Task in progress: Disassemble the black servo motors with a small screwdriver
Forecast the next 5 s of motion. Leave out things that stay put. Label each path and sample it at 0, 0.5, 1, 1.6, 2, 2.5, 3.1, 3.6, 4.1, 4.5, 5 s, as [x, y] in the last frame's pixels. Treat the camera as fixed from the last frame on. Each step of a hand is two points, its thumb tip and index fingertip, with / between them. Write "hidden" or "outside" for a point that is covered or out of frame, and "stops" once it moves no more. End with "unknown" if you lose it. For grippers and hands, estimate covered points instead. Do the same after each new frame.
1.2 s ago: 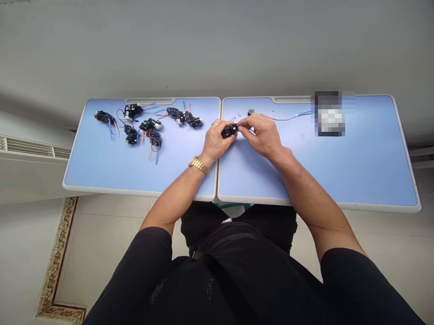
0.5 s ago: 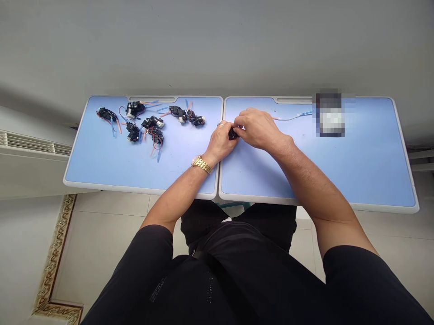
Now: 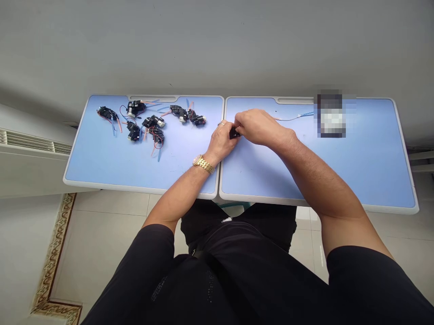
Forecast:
right hand: [241, 127]/[238, 131] [243, 126]/[238, 128] [242, 128]/[238, 129] [241, 126]/[238, 130] [240, 126]/[237, 127] [246, 114]/[243, 115] [247, 115]/[243, 119] [240, 136]/[236, 138] [240, 136]/[239, 139] stops

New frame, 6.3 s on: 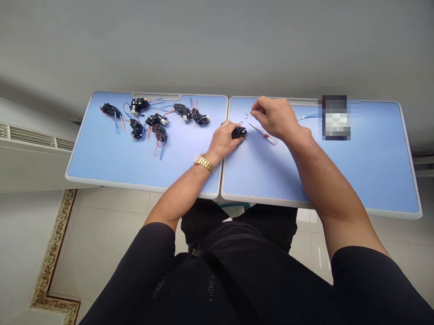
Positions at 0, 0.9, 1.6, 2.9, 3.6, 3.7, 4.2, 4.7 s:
black servo motor with wires: [239, 133] [238, 133] [240, 134] [227, 122] [228, 122] [228, 122] [232, 126] [238, 131]
small silver screwdriver with red band: [264, 135] [264, 135] [264, 135] [264, 135] [264, 135] [264, 135] [257, 160] [261, 163]
left hand: [240, 138]/[241, 130] [239, 138]/[241, 129] [241, 140]/[244, 131] [234, 125]/[230, 117] [235, 126]/[231, 118] [234, 127]/[231, 118] [238, 130]/[236, 122] [247, 138]/[244, 128]
right hand: [253, 114]/[248, 116] [261, 121]/[255, 124] [255, 124]/[248, 126] [250, 131]/[248, 134] [249, 118]/[247, 122] [255, 117]/[251, 122] [258, 159]/[256, 163] [252, 138]/[246, 139]

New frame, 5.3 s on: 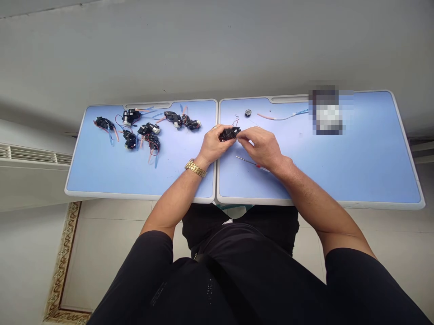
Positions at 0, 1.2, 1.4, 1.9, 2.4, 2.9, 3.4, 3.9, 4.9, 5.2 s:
black servo motor with wires: [229, 134] [219, 125] [220, 125] [228, 130] [233, 134] [236, 139] stops
left hand: [233, 140]/[234, 131] [222, 130]/[221, 121] [222, 131]/[222, 121] [228, 136]/[233, 125] [236, 141]/[239, 131] [237, 144]/[242, 135] [238, 144]/[241, 137] stops
right hand: [241, 138]/[235, 141] [240, 145]/[240, 149] [239, 130]/[239, 132] [248, 129]/[244, 129] [255, 129]/[248, 129] [238, 143]/[234, 134] stops

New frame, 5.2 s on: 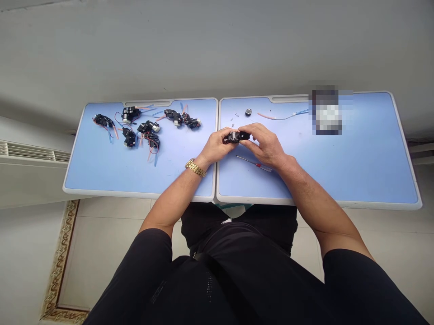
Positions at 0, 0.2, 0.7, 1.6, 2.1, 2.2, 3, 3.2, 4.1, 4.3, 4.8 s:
small silver screwdriver with red band: [255, 163] [255, 163] [255, 163] [255, 163] [255, 163] [255, 163] [255, 163] [255, 163] [256, 164] [259, 161] [270, 141]
left hand: [239, 143]/[240, 138] [240, 145]/[239, 140] [244, 142]/[241, 138] [242, 144]/[241, 132] [242, 145]/[243, 132] [242, 146]/[243, 133] [243, 145]/[243, 133] [243, 145]/[242, 134] [239, 144]/[243, 132] [238, 143]/[242, 131] [232, 140]/[237, 129]
right hand: [241, 142]/[236, 133] [241, 140]/[238, 132] [245, 136]/[240, 132] [244, 140]/[244, 129] [245, 141]/[243, 133] [245, 141]/[243, 133] [243, 142]/[243, 133] [243, 141]/[244, 133] [258, 168]/[261, 169] [265, 165]/[264, 165] [274, 144]/[273, 144]

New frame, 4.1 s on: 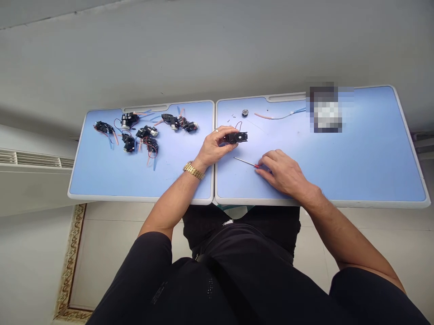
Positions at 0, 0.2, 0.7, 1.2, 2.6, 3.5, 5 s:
black servo motor with wires: [234, 138] [233, 137] [230, 136] [229, 136] [227, 126] [230, 126] [236, 136]
small silver screwdriver with red band: [254, 165] [256, 162] [266, 143] [257, 140] [252, 133] [260, 131] [277, 123]
left hand: [236, 146]/[239, 134] [235, 145]/[238, 133] [229, 142]/[234, 131] [228, 142]/[233, 131] [232, 134]/[230, 125] [235, 132]/[232, 126] [240, 145]/[239, 132]
right hand: [256, 170]/[260, 170] [262, 166]/[262, 166] [270, 145]/[269, 145] [257, 142]/[253, 143] [251, 133]/[252, 134] [260, 131]/[262, 133] [281, 122]/[281, 122]

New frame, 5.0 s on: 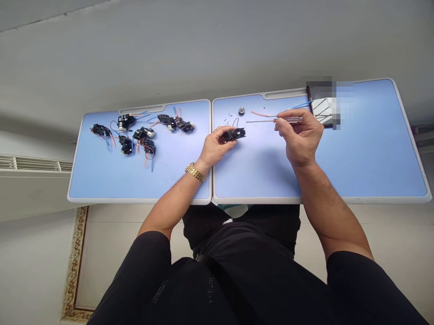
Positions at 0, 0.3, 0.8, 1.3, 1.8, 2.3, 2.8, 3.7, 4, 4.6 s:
small silver screwdriver with red band: [273, 121] [267, 129] [265, 130] stops
right hand: [277, 120]/[277, 119] [269, 128]/[267, 132] [267, 129]/[266, 132] [268, 129]/[267, 132] [267, 131]/[265, 129] [269, 132]/[263, 133] [267, 133]/[261, 131] [263, 134]/[262, 127] stops

